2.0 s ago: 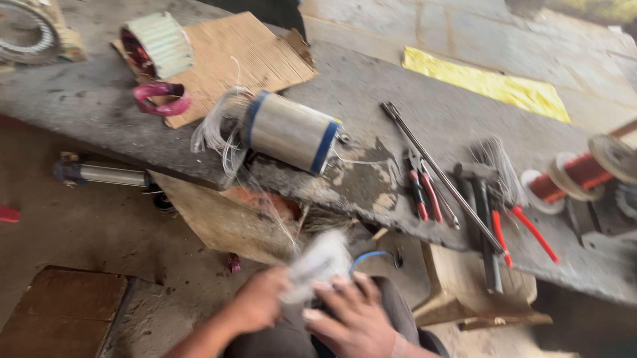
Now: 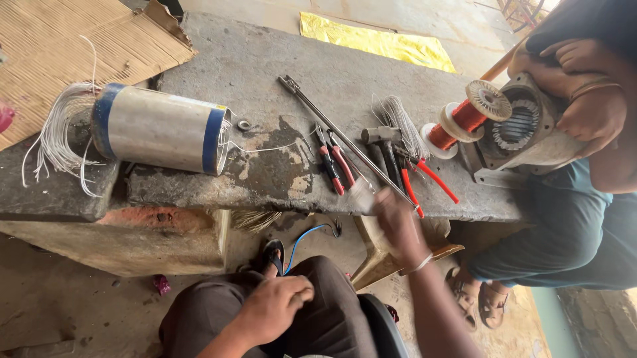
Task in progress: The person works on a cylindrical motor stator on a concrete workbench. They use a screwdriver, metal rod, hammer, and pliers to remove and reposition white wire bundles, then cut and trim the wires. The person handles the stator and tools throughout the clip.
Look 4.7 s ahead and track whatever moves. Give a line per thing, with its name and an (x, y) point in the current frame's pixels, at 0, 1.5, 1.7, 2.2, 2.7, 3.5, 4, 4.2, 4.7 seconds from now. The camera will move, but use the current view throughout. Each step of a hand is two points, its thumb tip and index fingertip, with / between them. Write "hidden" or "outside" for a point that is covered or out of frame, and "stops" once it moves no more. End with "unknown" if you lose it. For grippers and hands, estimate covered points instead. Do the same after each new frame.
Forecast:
steel cylindrical stator with blue bands and white wires: (161, 129) (245, 159) (231, 148) (177, 118) (191, 114) (217, 147) (245, 139) (240, 139) (214, 141)
small bundle of cut white wires: (360, 197) (425, 139) stops
left hand: (306, 294)/(305, 296) (205, 169)/(239, 150) (174, 156)/(206, 128) (116, 127)/(149, 100) (175, 141)/(176, 114) (219, 203)/(207, 179) (299, 157)/(295, 135) (283, 156)/(273, 156) (256, 133)/(246, 154)
right hand: (383, 197)/(378, 206) (302, 259)/(305, 230) (282, 216)/(287, 186) (273, 277)/(272, 257) (263, 258)/(274, 208) (316, 184)/(309, 215) (309, 187)/(304, 214) (309, 198)/(299, 229) (303, 190)/(286, 222)

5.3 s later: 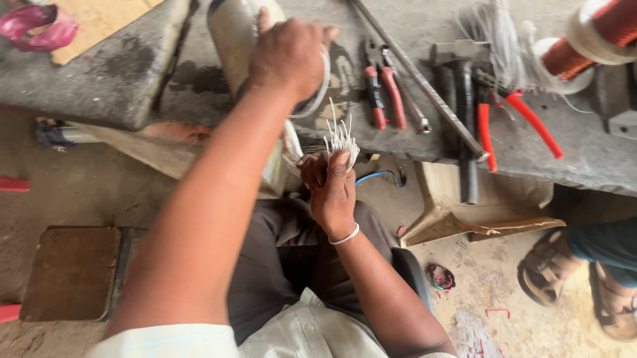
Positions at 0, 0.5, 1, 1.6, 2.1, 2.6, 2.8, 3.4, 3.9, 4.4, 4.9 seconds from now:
steel cylindrical stator with blue bands and white wires: (254, 48) (253, 80) (259, 70) (271, 55) stops
left hand: (328, 26)/(317, 37) (241, 72)/(231, 81) unknown
right hand: (350, 150)/(327, 179) (356, 137)/(326, 167) (326, 159)/(313, 149) (336, 145)/(323, 150) (294, 181)/(272, 153) (283, 168)/(272, 150) (301, 170)/(298, 158) (297, 169)/(290, 150) (316, 147)/(307, 157) (237, 179)/(237, 162) (242, 196)/(214, 172)

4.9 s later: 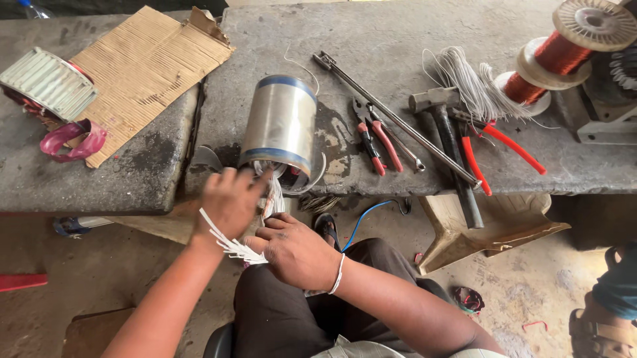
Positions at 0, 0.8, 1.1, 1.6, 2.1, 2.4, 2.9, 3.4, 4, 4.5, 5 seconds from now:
steel cylindrical stator with blue bands and white wires: (280, 129) (251, 130) (235, 133) (215, 140) (235, 132) (244, 128) (247, 128) (262, 122) (240, 124) (262, 119) (267, 119)
pliers with red and black handles: (373, 134) (373, 134) (373, 134) (373, 134) (373, 134) (378, 126) (385, 121) (402, 129) (352, 265) (342, 263) (335, 268)
left hand: (251, 191)/(273, 161) (209, 183)/(220, 185) (181, 193)/(195, 195) (114, 197)/(117, 199) (249, 103)/(237, 100) (265, 104)/(258, 99) (270, 104)/(263, 100) (276, 100)/(250, 73) (182, 162)/(179, 142) (274, 163)/(278, 130) (286, 136)/(306, 110)
right hand: (270, 257)/(243, 241) (252, 255)/(231, 233) (245, 259)/(226, 248) (247, 263)/(230, 255) (288, 272)/(275, 218) (372, 157)/(390, 122) (387, 148)/(410, 124) (399, 156)/(393, 150) (352, 274)/(345, 273) (341, 272)/(341, 277) (329, 279)/(327, 279)

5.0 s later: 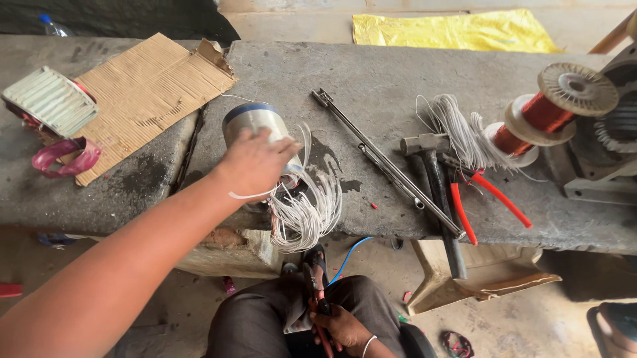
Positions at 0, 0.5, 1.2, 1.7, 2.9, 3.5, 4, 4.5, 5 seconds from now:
steel cylindrical stator with blue bands and white wires: (261, 149) (258, 148) (242, 156) (280, 162) (268, 160) (261, 153) (261, 151) (261, 141) (257, 144)
pliers with red and black handles: (318, 303) (313, 304) (323, 287) (348, 154) (338, 154) (326, 143) (327, 134) (345, 154) (280, 190)
left hand: (277, 168)/(300, 145) (295, 170)/(292, 151) (222, 130)/(200, 118) (271, 124)/(266, 101) (286, 181)/(273, 146) (285, 165)/(265, 139) (288, 163)/(267, 130) (291, 163)/(271, 130) (273, 155)/(267, 136)
right hand: (311, 316)/(309, 315) (304, 314)/(304, 318) (328, 302)/(324, 296) (361, 176)/(351, 130) (362, 175)/(346, 136) (338, 152)/(337, 130) (333, 165)/(345, 130) (339, 197)/(364, 142) (308, 197)/(286, 186)

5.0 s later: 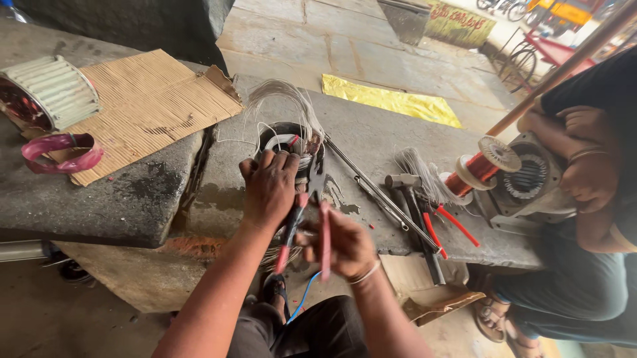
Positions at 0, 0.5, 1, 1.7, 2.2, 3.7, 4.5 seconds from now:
steel cylindrical stator with blue bands and white wires: (286, 164) (283, 172) (286, 170) (282, 171) (282, 157) (302, 179) (274, 180)
pliers with red and black handles: (312, 204) (348, 275) (346, 193) (332, 186) (341, 168) (355, 172) (334, 168)
left hand: (298, 175)/(297, 158) (304, 188)/(291, 159) (304, 188)/(292, 160) (303, 185)/(291, 158) (309, 179)/(295, 153) (320, 125)/(309, 119) (288, 127)/(289, 125)
right hand: (340, 211)/(317, 201) (342, 295)/(327, 302) (371, 205)/(336, 192) (353, 183)/(320, 188) (340, 172)/(332, 188) (353, 194)/(363, 176) (344, 183)/(350, 162)

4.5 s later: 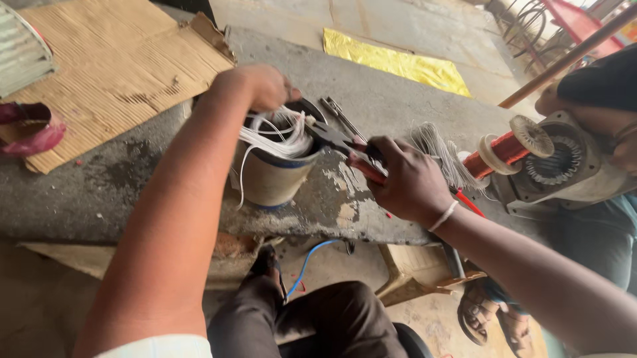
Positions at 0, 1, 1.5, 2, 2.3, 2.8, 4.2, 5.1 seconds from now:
steel cylindrical stator with blue bands and white wires: (277, 159) (257, 149) (257, 145) (247, 145) (240, 138) (245, 145) (255, 157) (251, 172)
pliers with red and black handles: (353, 152) (337, 145) (345, 141) (339, 145) (322, 137) (312, 132) (320, 180) (320, 182)
left hand: (295, 96)/(294, 94) (340, 147)/(341, 126) (343, 134)/(344, 122) (330, 140)/(330, 127) (315, 138)/(315, 124) (241, 57)/(222, 80) (241, 115)/(230, 128) (227, 132)/(218, 148)
right hand: (366, 171)/(373, 146) (350, 164)/(356, 149) (388, 111)/(422, 76) (531, 39)/outside (340, 154)/(341, 116) (316, 166)/(338, 120) (327, 187)/(336, 164) (326, 188)/(333, 165)

